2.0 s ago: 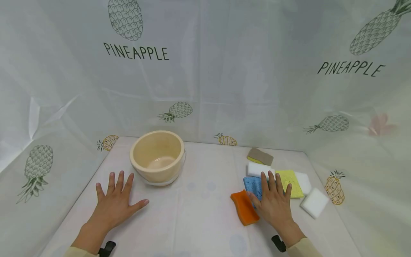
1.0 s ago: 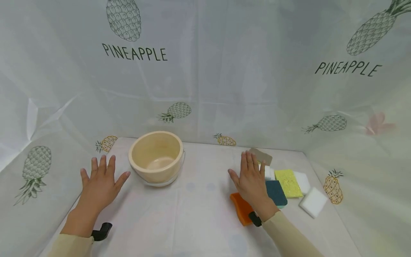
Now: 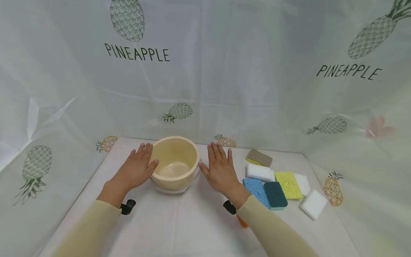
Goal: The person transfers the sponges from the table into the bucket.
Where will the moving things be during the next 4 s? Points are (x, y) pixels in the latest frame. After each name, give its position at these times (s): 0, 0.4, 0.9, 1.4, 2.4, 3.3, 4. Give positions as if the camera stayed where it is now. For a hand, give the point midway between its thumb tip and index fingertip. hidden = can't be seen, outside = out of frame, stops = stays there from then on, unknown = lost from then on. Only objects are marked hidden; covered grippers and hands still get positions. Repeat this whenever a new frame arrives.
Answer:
cream plastic bucket: (174, 164) (193, 176) (196, 183) (196, 191) stops
left hand: (153, 154) (171, 165) (176, 174) (173, 180) unknown
right hand: (205, 155) (219, 158) (219, 169) (219, 176) (257, 184) (258, 203) (265, 208)

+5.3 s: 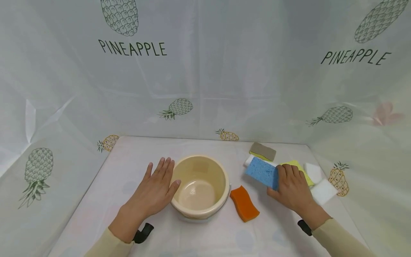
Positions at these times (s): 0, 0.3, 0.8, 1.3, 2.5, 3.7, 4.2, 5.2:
light blue sponge: (263, 173) (257, 165) (230, 156) (203, 168) (197, 196) stops
right hand: (279, 180) (272, 171) (244, 160) (217, 171) (210, 177) (313, 179) (307, 188) (308, 189)

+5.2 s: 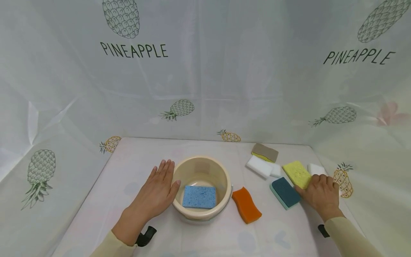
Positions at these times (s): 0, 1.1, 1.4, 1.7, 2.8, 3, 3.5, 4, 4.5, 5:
yellow sponge: (298, 174) (286, 160) (265, 156) (242, 154) (199, 181) (198, 181) (198, 196) stops
right hand: (311, 190) (302, 171) (280, 165) (256, 161) (211, 184) (210, 184) (211, 182) (240, 159) (277, 157) (287, 162)

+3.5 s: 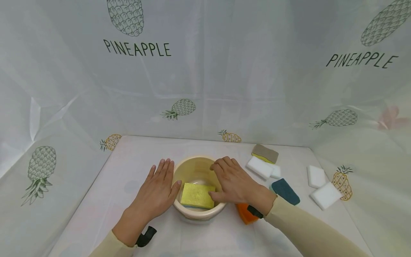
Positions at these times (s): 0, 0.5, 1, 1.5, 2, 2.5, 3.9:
white foam sponge: (259, 168) (259, 168) (259, 168) (259, 168) (259, 168) (260, 167) (251, 153)
right hand: (212, 182) (241, 160) (278, 158) (288, 163) (276, 170) (272, 172) (264, 159)

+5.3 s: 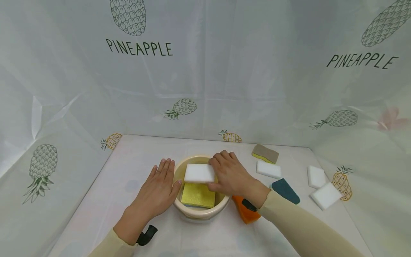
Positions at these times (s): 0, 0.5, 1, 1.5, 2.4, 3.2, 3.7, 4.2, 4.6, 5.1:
white foam sponge: (200, 173) (201, 187) stops
white foam sponge: (268, 169) (268, 169) (268, 169) (268, 169) (268, 169) (268, 169) (268, 168) (266, 166) (267, 159) (264, 155)
right hand: (209, 176) (209, 176) (222, 165) (255, 157) (284, 167) (281, 171) (278, 171) (276, 170) (279, 165) (276, 161)

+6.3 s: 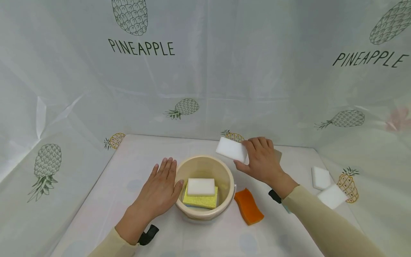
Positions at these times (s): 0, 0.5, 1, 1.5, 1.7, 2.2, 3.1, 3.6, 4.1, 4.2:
white foam sponge: (231, 150) (213, 158) (205, 170) (202, 180) (202, 184) stops
right hand: (243, 154) (224, 162) (214, 172) (211, 175) (211, 175) (221, 167) (294, 170) (321, 188) (332, 201) (329, 201)

